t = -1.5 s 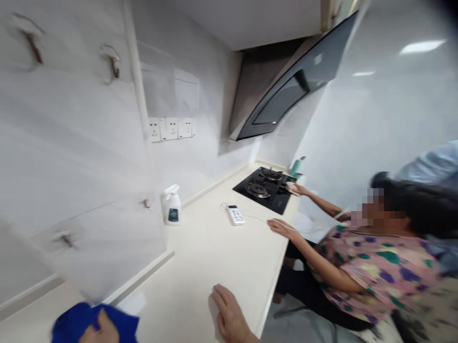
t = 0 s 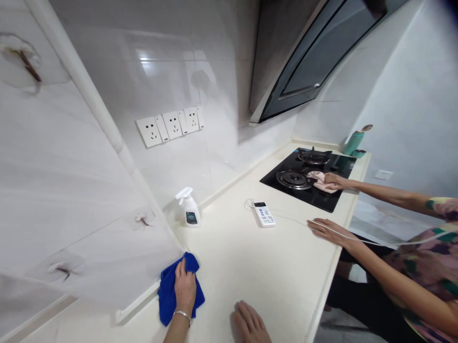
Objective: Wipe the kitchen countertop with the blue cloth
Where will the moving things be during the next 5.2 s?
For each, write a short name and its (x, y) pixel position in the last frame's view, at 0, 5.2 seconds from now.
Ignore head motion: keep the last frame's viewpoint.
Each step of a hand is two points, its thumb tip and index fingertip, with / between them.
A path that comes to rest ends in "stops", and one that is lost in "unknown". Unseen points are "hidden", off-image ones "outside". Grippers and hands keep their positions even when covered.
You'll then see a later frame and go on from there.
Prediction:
blue cloth: (179, 288) (201, 266)
right hand: (247, 337)/(233, 314) (194, 246)/(192, 251)

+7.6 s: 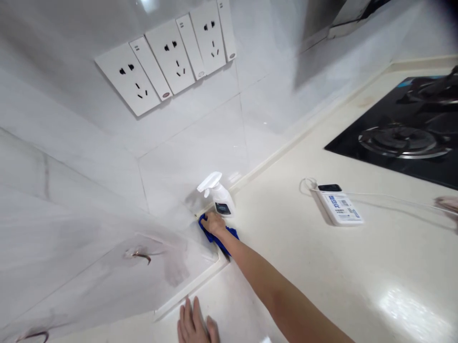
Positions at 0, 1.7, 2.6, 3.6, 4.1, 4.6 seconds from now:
blue cloth: (219, 235) (251, 284) (208, 329) outside (265, 307) outside
left hand: (205, 320)/(194, 299) (168, 312)/(150, 302) (158, 324)/(149, 308) (158, 326)/(151, 307) (162, 326)/(159, 305) (164, 329)/(159, 306)
right hand: (202, 220)/(204, 220) (243, 270)/(242, 252) (196, 336)/(190, 312) outside/(187, 342) (251, 298)/(247, 276) outside

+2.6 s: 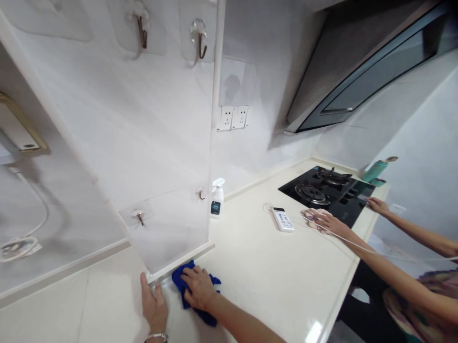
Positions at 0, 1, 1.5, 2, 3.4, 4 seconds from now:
blue cloth: (195, 291) (189, 308) (237, 277) (178, 316) (169, 292) (202, 274)
left hand: (154, 282)/(141, 275) (153, 284)/(142, 275) (149, 294)/(145, 279) (148, 299)/(146, 279) (146, 300)/(148, 279) (145, 303)/(147, 281)
right hand: (185, 294)/(180, 279) (183, 322)/(174, 302) (229, 270)/(227, 258) (164, 329)/(158, 314) (156, 302)/(153, 286) (196, 274)/(188, 263)

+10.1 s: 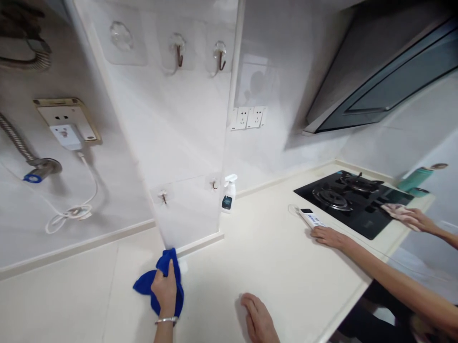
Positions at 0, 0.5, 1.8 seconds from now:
blue cloth: (162, 283) (162, 283) (180, 270)
left hand: (169, 263)/(169, 267) (172, 257)/(169, 259) (197, 252)/(198, 244)

